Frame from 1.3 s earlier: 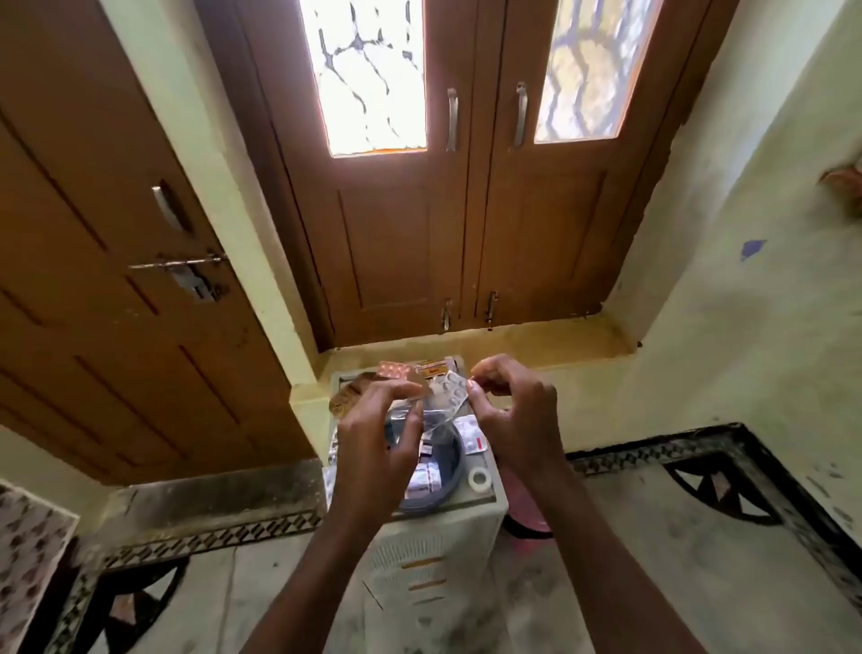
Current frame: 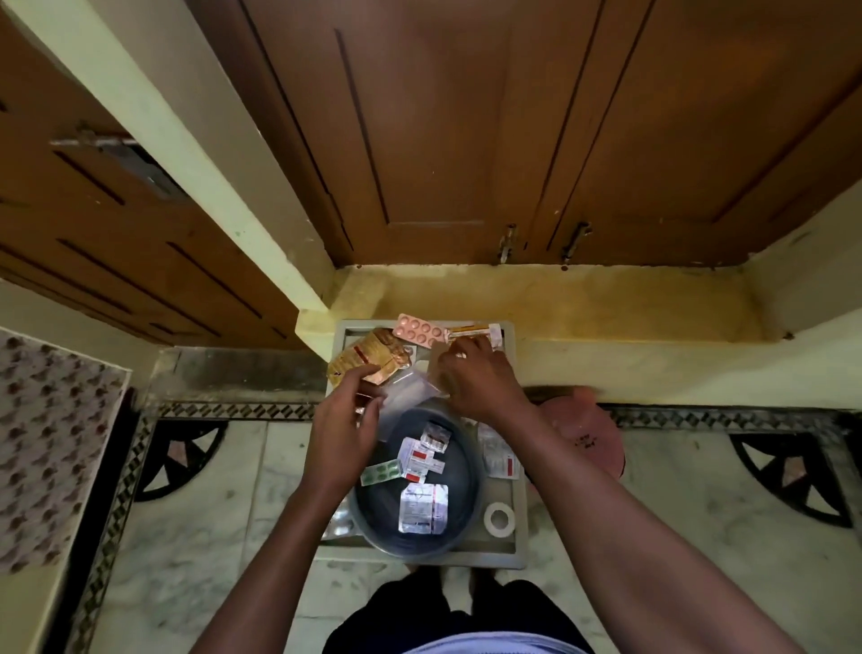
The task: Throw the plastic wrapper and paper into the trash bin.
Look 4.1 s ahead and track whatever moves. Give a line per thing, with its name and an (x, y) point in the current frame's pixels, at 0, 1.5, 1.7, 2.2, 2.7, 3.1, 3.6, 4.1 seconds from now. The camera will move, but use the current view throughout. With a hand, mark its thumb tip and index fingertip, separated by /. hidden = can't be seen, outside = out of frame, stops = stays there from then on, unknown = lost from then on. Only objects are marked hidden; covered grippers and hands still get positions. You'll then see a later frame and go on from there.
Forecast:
clear plastic wrapper: (404, 392) (629, 422) (628, 430) (617, 459) (565, 462) hidden hidden hidden
brown paper piece: (439, 361) (684, 409) (688, 411) (672, 445) (594, 466) (575, 442) hidden hidden
left hand: (378, 400)/(378, 373) (608, 424)/(618, 408) (606, 428)/(614, 413) (593, 464)/(598, 450) (554, 465)/(557, 454) (555, 456)/(551, 447) (597, 447)/(602, 443) (667, 419)/(668, 414)
right hand: (439, 398)/(444, 364) (696, 405)/(705, 402) (699, 409)/(709, 406) (679, 450)/(690, 442) (605, 469)/(605, 463) (589, 456)/(590, 452) (627, 465)/(626, 455) (698, 413)/(701, 410)

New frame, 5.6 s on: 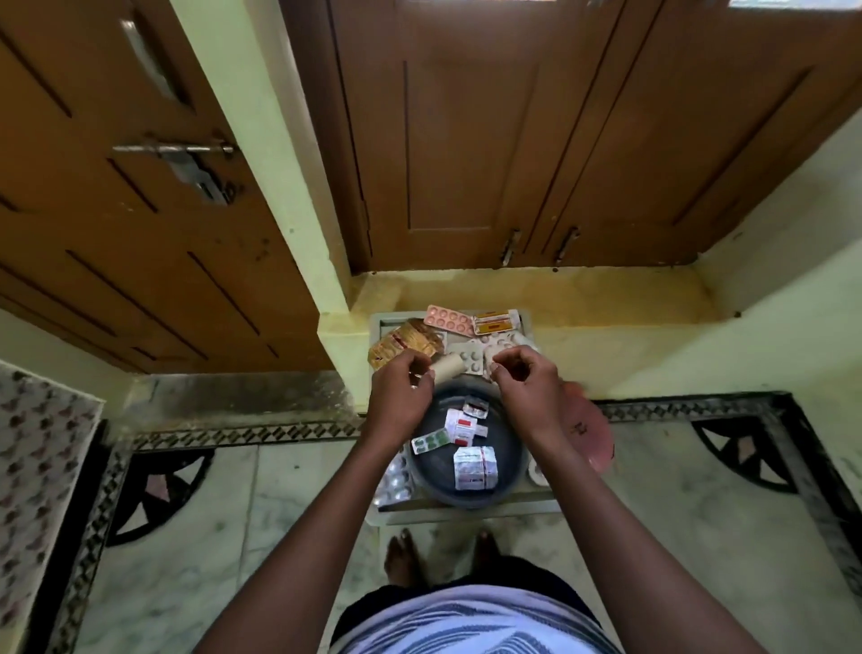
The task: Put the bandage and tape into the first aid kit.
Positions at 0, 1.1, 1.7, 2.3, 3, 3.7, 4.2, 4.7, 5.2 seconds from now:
cream bandage roll: (446, 368) (448, 357) (458, 407) (455, 399) (451, 407) stops
white gauze roll: hidden (501, 353) (492, 402) (495, 401) (476, 401) stops
white tape roll: (537, 472) (537, 472) hidden hidden hidden (536, 472) (536, 456) (433, 450) (433, 459)
left hand: (430, 371)/(430, 364) (454, 367)/(447, 357) (464, 414)/(453, 402) (467, 400)/(445, 408) (461, 419)/(447, 415) (420, 455)/(428, 412) (411, 446)/(416, 412) (405, 449)/(411, 420) (405, 450)/(409, 420)
right hand: (495, 366)/(494, 363) (501, 369)/(508, 367) (493, 411)/(500, 401) (493, 412)/(502, 411) (486, 412)/(487, 414) (543, 491)/(540, 463) (532, 474)/(545, 448) (431, 459)/(442, 441) (447, 474)/(451, 457)

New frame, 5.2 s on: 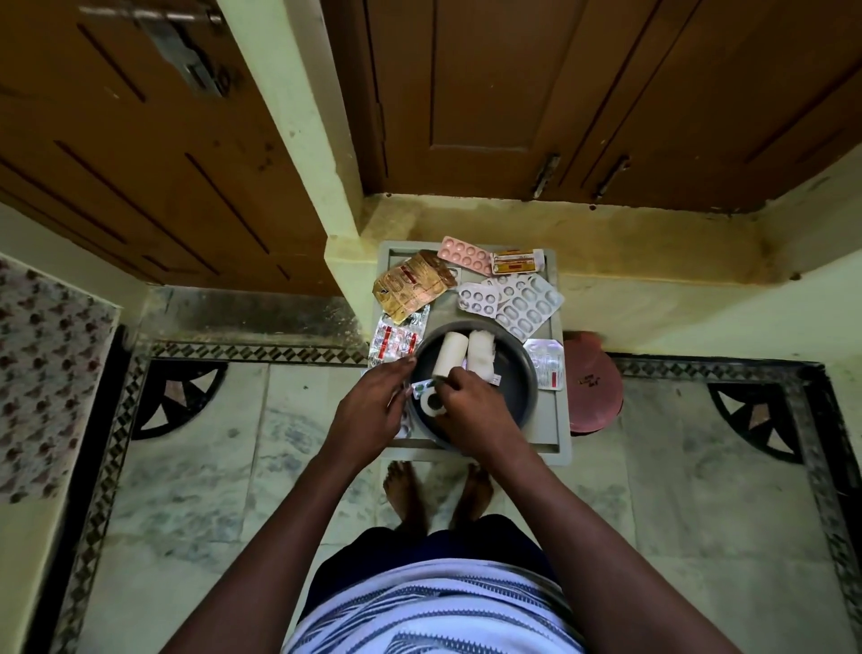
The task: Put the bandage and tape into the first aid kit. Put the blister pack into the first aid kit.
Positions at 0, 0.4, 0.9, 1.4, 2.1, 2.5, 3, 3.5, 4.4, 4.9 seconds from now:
large bluish-silver blister pack: hidden hidden (381, 403) (356, 364) (367, 333) (388, 336) (426, 363) (421, 354) (459, 336) (482, 383)
gold blister pack: (411, 286) (411, 286) (411, 286) (401, 287) (396, 270) (432, 256) (494, 381) (470, 405) (501, 404) (526, 407)
left hand: (403, 390)/(411, 360) (398, 388)/(404, 364) (380, 405)/(363, 411) (349, 371)/(338, 368) (360, 341)/(352, 338) (381, 343)/(370, 342) (415, 361)/(410, 343) (407, 348)/(408, 328) (446, 335)/(446, 321) (469, 379)/(469, 372)
right hand: (445, 418)/(451, 401) (444, 408)/(451, 397) (408, 367)/(410, 358) (440, 317)/(419, 277) (425, 296)/(412, 273) (479, 277)/(466, 262) (518, 373)/(503, 355) (483, 393)/(477, 384) (481, 373)/(484, 353) (499, 377)/(503, 355)

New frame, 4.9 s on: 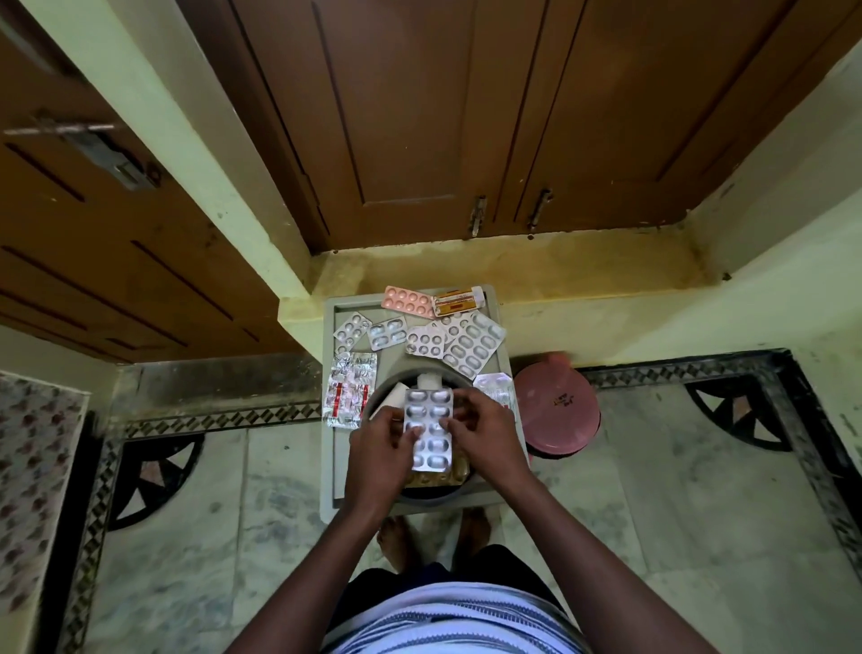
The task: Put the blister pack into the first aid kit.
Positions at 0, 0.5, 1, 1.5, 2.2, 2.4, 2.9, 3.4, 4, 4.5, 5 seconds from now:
large bluish-silver blister pack: (428, 429) (425, 452) (430, 452) (425, 449) (423, 449) (423, 449) (423, 449) hidden hidden hidden hidden
large foil blister pack with red stripes: (349, 390) (349, 390) (349, 390) (349, 390) (351, 387) (348, 389) (369, 404) (440, 436) (426, 441) (431, 449) (433, 458)
small foil blister pack with red mark: (496, 391) (496, 391) (496, 391) (493, 390) (488, 385) (483, 379) (464, 405) (484, 414) (454, 432) (455, 429) (444, 425)
left hand: (415, 426)/(414, 420) (417, 471)/(410, 424) (416, 497)/(414, 435) (417, 461)/(406, 421) (362, 399)/(332, 390) (348, 393)/(331, 399) (355, 402)/(354, 403) (428, 429)/(412, 429) (424, 453)/(418, 424) (423, 477)/(431, 428) (420, 467)/(419, 422)
right hand: (446, 420)/(448, 396) (444, 439)/(447, 432) (440, 441)/(445, 416) (487, 407)/(512, 393) (493, 397)/(499, 398) (492, 392)/(494, 390) (474, 409)/(479, 412) (490, 419)/(501, 395) (457, 440)/(465, 411) (457, 464)/(472, 453) (444, 450)/(467, 404)

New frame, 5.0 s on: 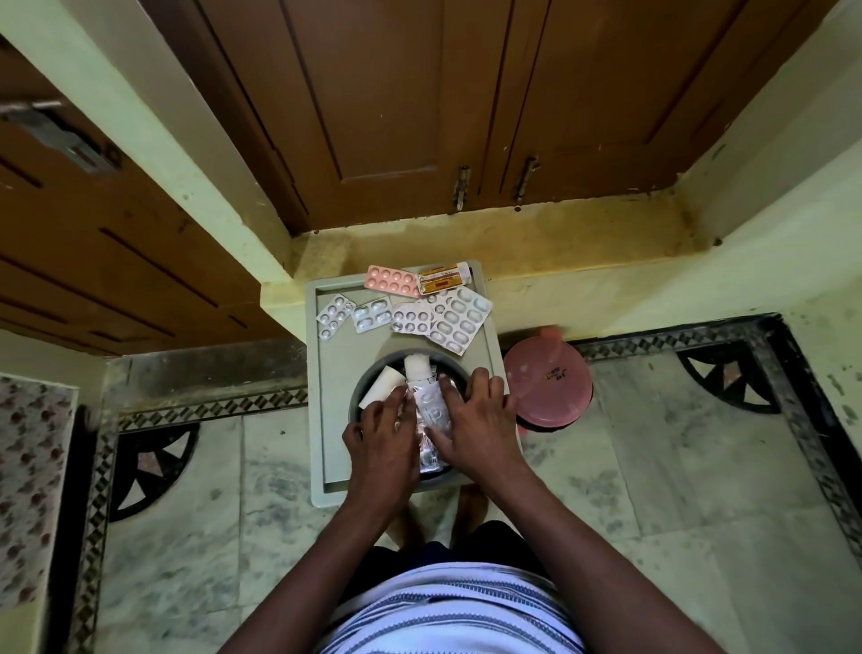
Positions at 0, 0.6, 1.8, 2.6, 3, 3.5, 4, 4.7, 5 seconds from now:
small foil blister pack with red mark: (432, 406) (452, 404) (452, 402) hidden hidden hidden hidden hidden hidden
large silver blister pack of oval pills: (459, 320) (459, 320) (461, 327) (414, 378) (413, 377) (413, 378) (410, 386) (428, 397) (430, 396)
small silver blister pack of round pills: (412, 318) (412, 318) (412, 323) (368, 380) (381, 399) (385, 411) (389, 420) (386, 413) (392, 410)
left hand: (410, 448)/(407, 403) (406, 416)/(410, 391) (397, 328)/(398, 316) (357, 375)/(358, 377) (372, 394)/(374, 389) (368, 402)/(379, 391) (372, 412)/(383, 402) (370, 413)/(369, 387) (381, 423)/(378, 397)
right hand: (433, 430)/(455, 383) (444, 385)/(462, 374) (478, 336)/(483, 326) (414, 392)/(436, 346) (418, 385)/(445, 344) (427, 406)/(444, 365) (447, 419)/(439, 394) (433, 424)/(435, 382) (430, 423)/(434, 388)

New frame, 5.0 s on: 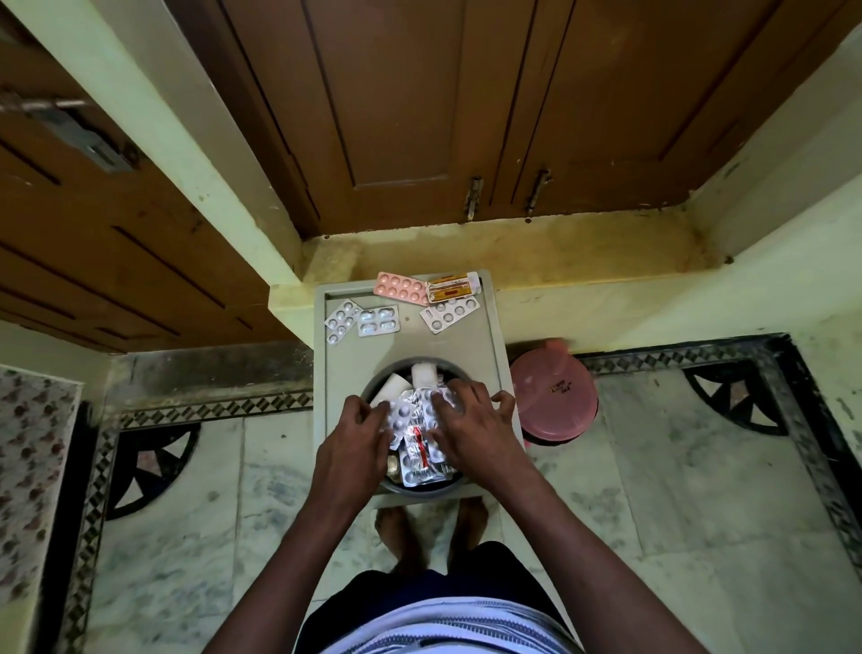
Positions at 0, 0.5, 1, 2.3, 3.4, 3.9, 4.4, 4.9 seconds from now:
small silver blister pack of capsules: (379, 321) (387, 314) (390, 329) (402, 422) stops
narrow silver blister pack: (342, 322) (342, 322) (342, 322) (342, 322) (379, 376) (395, 403) (383, 403) (399, 394)
white blister pack of round tablets: (450, 313) (450, 313) (450, 313) (450, 313) (455, 333) (431, 425) (427, 426) (439, 430)
yellow and white medicine strip: (453, 287) (449, 286) (448, 304) (433, 393) (435, 385) stops
left hand: (387, 432)/(385, 406) (383, 328)/(382, 298) (378, 341)/(385, 327) (370, 374)/(373, 375) (384, 382)/(375, 356) (404, 436)/(399, 413) (408, 467)/(401, 418) (391, 414)/(396, 380)
right hand: (436, 434)/(441, 398) (455, 311)/(468, 276) (466, 317)/(455, 293) (442, 392)/(454, 394) (480, 346)/(478, 340) (446, 438)/(446, 401) (433, 432)/(429, 404) (421, 325)/(427, 306)

